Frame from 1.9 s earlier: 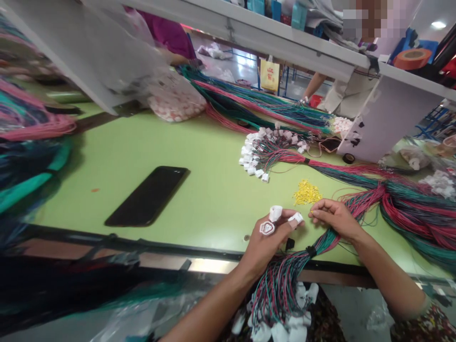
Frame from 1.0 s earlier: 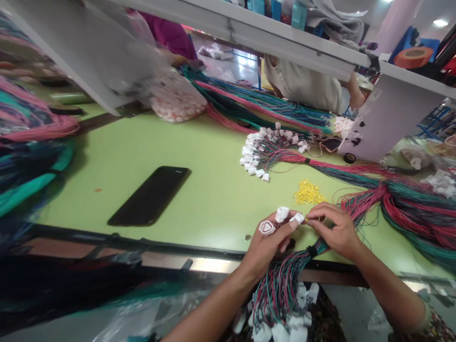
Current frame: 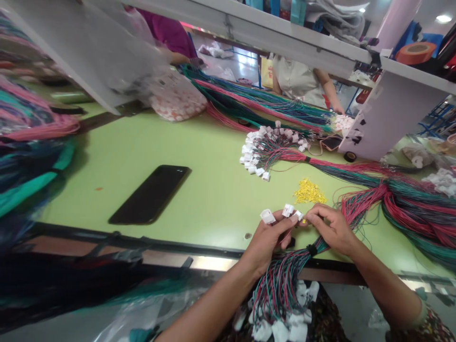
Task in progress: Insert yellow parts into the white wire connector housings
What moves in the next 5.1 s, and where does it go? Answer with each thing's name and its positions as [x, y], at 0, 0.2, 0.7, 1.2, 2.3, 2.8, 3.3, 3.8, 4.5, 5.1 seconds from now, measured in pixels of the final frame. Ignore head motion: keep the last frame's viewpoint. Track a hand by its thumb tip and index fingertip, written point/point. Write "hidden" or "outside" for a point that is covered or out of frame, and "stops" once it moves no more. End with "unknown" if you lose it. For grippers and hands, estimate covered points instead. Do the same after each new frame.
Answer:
left hand: [301, 216]/[302, 221] [301, 217]/[300, 225] [300, 216]/[300, 224] [301, 219]/[301, 222] [301, 236]/[303, 225] [304, 240]/[307, 230] [294, 221]/[301, 215] [303, 221]/[305, 213] stops
right hand: [307, 216]/[304, 226] [306, 221]/[304, 226] [305, 223]/[300, 225] [305, 222]/[303, 224] [310, 230]/[305, 230] [307, 231]/[309, 224] [311, 259]/[308, 254] [324, 219]/[319, 221] [321, 203]/[321, 203] [318, 204]/[318, 206]

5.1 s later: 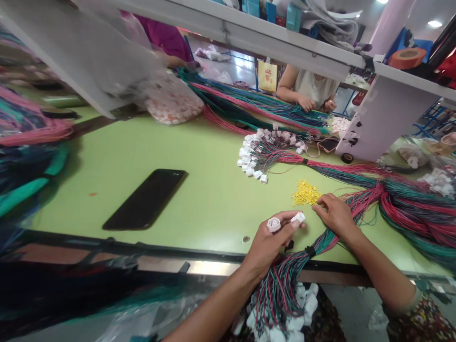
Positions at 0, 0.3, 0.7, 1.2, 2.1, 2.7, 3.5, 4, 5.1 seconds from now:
small yellow insert: hidden hidden hidden hidden [309, 209] [309, 213] [302, 226] hidden hidden
left hand: [301, 221]/[302, 215] [300, 221]/[301, 215] [300, 221]/[301, 215] [300, 220]/[301, 216] [301, 221]/[301, 216] [299, 225]/[299, 217] [300, 234]/[301, 222] [301, 237]/[303, 227] [304, 244]/[312, 227]
right hand: [316, 205]/[317, 207] [316, 212]/[311, 211] [314, 211]/[312, 211] [312, 211]/[310, 213] [312, 212]/[308, 212] [310, 212]/[307, 213] [309, 229]/[297, 229] [303, 231]/[305, 224] [305, 243]/[301, 235]

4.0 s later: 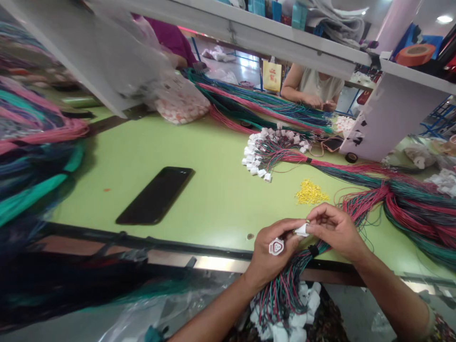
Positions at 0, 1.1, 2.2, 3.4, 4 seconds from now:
right hand: [306, 229]/[309, 222] [308, 242]/[304, 233] [317, 207]/[315, 210] [316, 231]/[305, 231] [311, 230]/[310, 222]

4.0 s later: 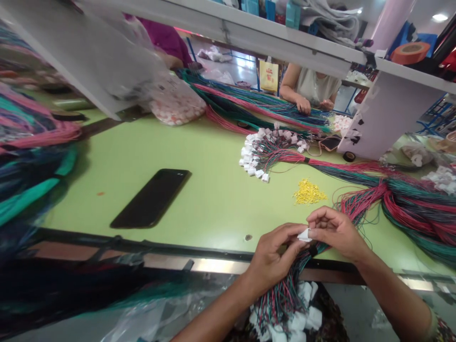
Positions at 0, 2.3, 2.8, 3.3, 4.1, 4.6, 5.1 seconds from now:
multicolored wire bundle with white connectors: [313, 251] hidden hidden [440, 207] hidden hidden hidden
multicolored wire bundle with white connectors: [307, 161] [307, 161] [307, 161] [307, 161] [318, 150] [322, 142] [305, 201]
left hand: [303, 242]/[311, 231] [291, 202]/[296, 200] [293, 215]/[295, 212] [291, 217]/[292, 215] [313, 180]/[316, 165] unknown

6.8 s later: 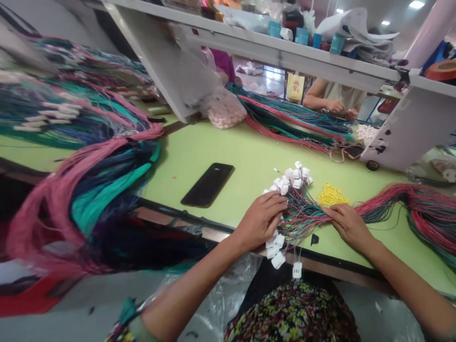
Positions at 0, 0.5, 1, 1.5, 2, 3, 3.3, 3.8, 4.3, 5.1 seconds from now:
multicolored wire bundle with white connectors: [336, 215] [340, 211] [340, 212] [348, 211] [347, 209] [345, 208] [345, 207] [344, 213] [344, 211] [346, 210]
left hand: [279, 215]/[290, 210] [277, 217]/[286, 214] [279, 215]/[285, 213] [313, 224]/[317, 204] [342, 218]/[338, 218] [331, 229]/[329, 223] [335, 240]/[336, 234] [334, 246]/[336, 239] [330, 232]/[329, 228] [329, 226]/[327, 224]
right hand: [331, 219]/[320, 209] [312, 245]/[295, 234] [304, 232]/[296, 235] [322, 214]/[317, 212] [317, 229]/[318, 222] [337, 233]/[337, 219] [341, 236]/[337, 229] [344, 225]/[336, 221] [334, 207]/[338, 213] [335, 222]/[331, 221]

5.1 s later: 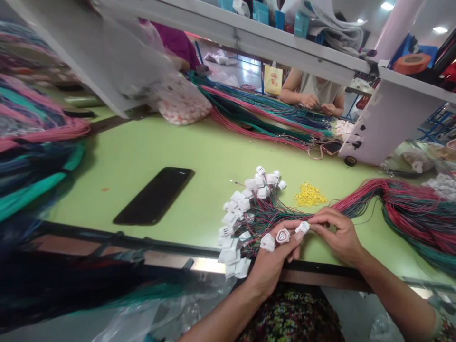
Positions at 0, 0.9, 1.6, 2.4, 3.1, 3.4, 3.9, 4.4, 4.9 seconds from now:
small yellow insert: [310, 225] [312, 240] hidden hidden hidden hidden hidden hidden hidden
small yellow insert: hidden hidden hidden hidden [307, 209] [306, 241] [308, 233] [311, 226] [308, 230]
left hand: [304, 232]/[303, 228] [306, 248]/[308, 237] [309, 253]/[313, 243] [301, 230]/[306, 234] [305, 230]/[306, 233] [307, 242]/[306, 238] [311, 251]/[302, 238] [302, 233]/[303, 231] [302, 230]/[302, 230]
right hand: [312, 225]/[307, 225] [318, 240]/[309, 242] [313, 246]/[310, 238] [322, 247]/[320, 248] [309, 210]/[308, 213] [309, 240]/[308, 244] [315, 243]/[300, 245] [317, 228]/[310, 229] [312, 231]/[308, 231]

